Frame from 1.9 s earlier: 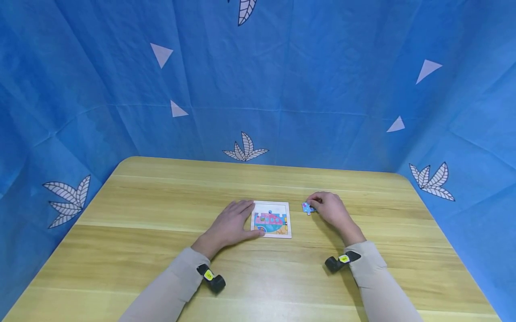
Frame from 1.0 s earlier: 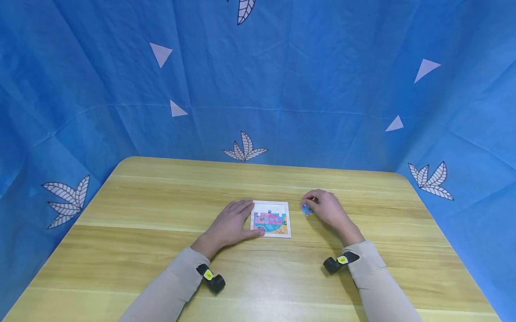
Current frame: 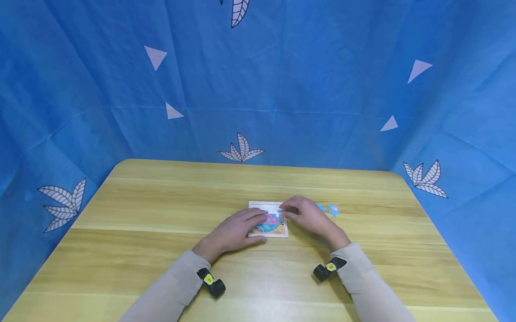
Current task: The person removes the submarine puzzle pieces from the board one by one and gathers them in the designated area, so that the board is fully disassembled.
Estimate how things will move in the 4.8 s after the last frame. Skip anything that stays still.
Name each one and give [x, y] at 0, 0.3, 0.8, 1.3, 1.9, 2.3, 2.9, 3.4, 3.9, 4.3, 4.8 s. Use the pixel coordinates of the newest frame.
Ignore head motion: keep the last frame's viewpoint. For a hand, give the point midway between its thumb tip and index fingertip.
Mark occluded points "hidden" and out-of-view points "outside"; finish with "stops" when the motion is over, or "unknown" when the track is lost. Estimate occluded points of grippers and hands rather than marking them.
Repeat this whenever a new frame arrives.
pink and blue edge puzzle piece with dark spot: [280, 220] [280, 220] [278, 218] [278, 218] [278, 217] [278, 218] [278, 218] [278, 217] [285, 214] [298, 213] [309, 216]
right hand: [282, 210] [277, 214] [273, 216] [275, 216] [274, 215] [275, 215] [277, 215] [277, 213] [287, 208] [298, 207] [312, 211]

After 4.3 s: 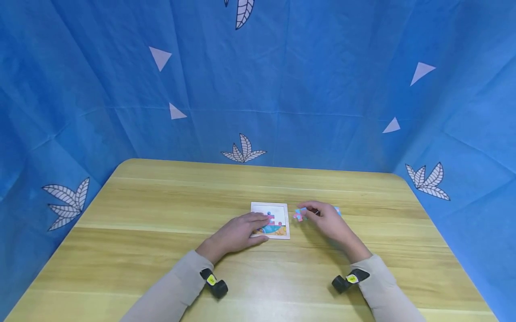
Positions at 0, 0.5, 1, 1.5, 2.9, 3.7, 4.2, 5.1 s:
pink and blue edge puzzle piece with dark spot: [300, 214] [312, 217] [323, 219] [338, 220] [337, 224] [338, 225] [338, 224] hidden
right hand: [300, 208] [314, 212] [326, 214] [340, 214] [340, 218] [339, 220] [340, 218] [312, 216]

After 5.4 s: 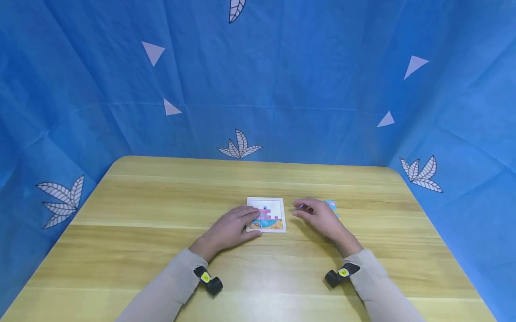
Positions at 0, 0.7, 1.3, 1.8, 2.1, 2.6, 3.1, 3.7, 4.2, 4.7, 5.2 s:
mostly pink puzzle piece: [265, 214] [265, 214] [265, 214] [264, 214] [265, 214] [265, 210] [267, 212] [271, 213] [281, 212] [296, 214] [307, 213]
right hand: [294, 208] [270, 204] [267, 207] [266, 208] [267, 208] [265, 207] [267, 208] [272, 204] [283, 204] [296, 205] [307, 203]

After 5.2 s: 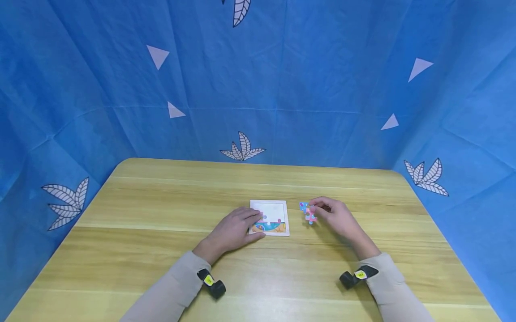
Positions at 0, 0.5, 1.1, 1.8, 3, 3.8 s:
mostly pink puzzle piece: [310, 216] [320, 215] [324, 220] stops
right hand: [311, 206] [320, 206] [322, 212] [320, 212] [313, 211] [279, 211]

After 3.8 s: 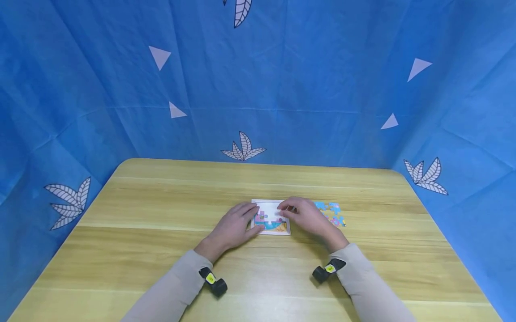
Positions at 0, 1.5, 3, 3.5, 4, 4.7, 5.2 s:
blue and pink edge puzzle piece: [260, 216] [259, 217] [260, 217] [263, 213] [276, 214] [296, 215] [308, 215]
right hand: [280, 210] [263, 213] [263, 214] [267, 209] [277, 209] [297, 209] [309, 208]

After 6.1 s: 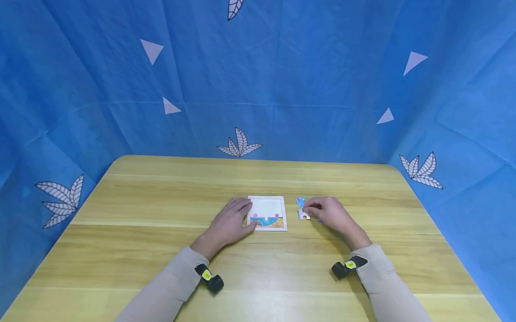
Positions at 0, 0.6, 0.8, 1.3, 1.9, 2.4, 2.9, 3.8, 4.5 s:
orange corner puzzle piece: [278, 223] [278, 223] [278, 223] [278, 223] [278, 223] [279, 222] [280, 221] [285, 219] [311, 220]
left hand: [256, 212] [256, 212] [256, 211] [263, 216] [268, 227] stops
right hand: [304, 209] [305, 209] [304, 208] [293, 209] [278, 217] [275, 220] [277, 220] [285, 210] [310, 212]

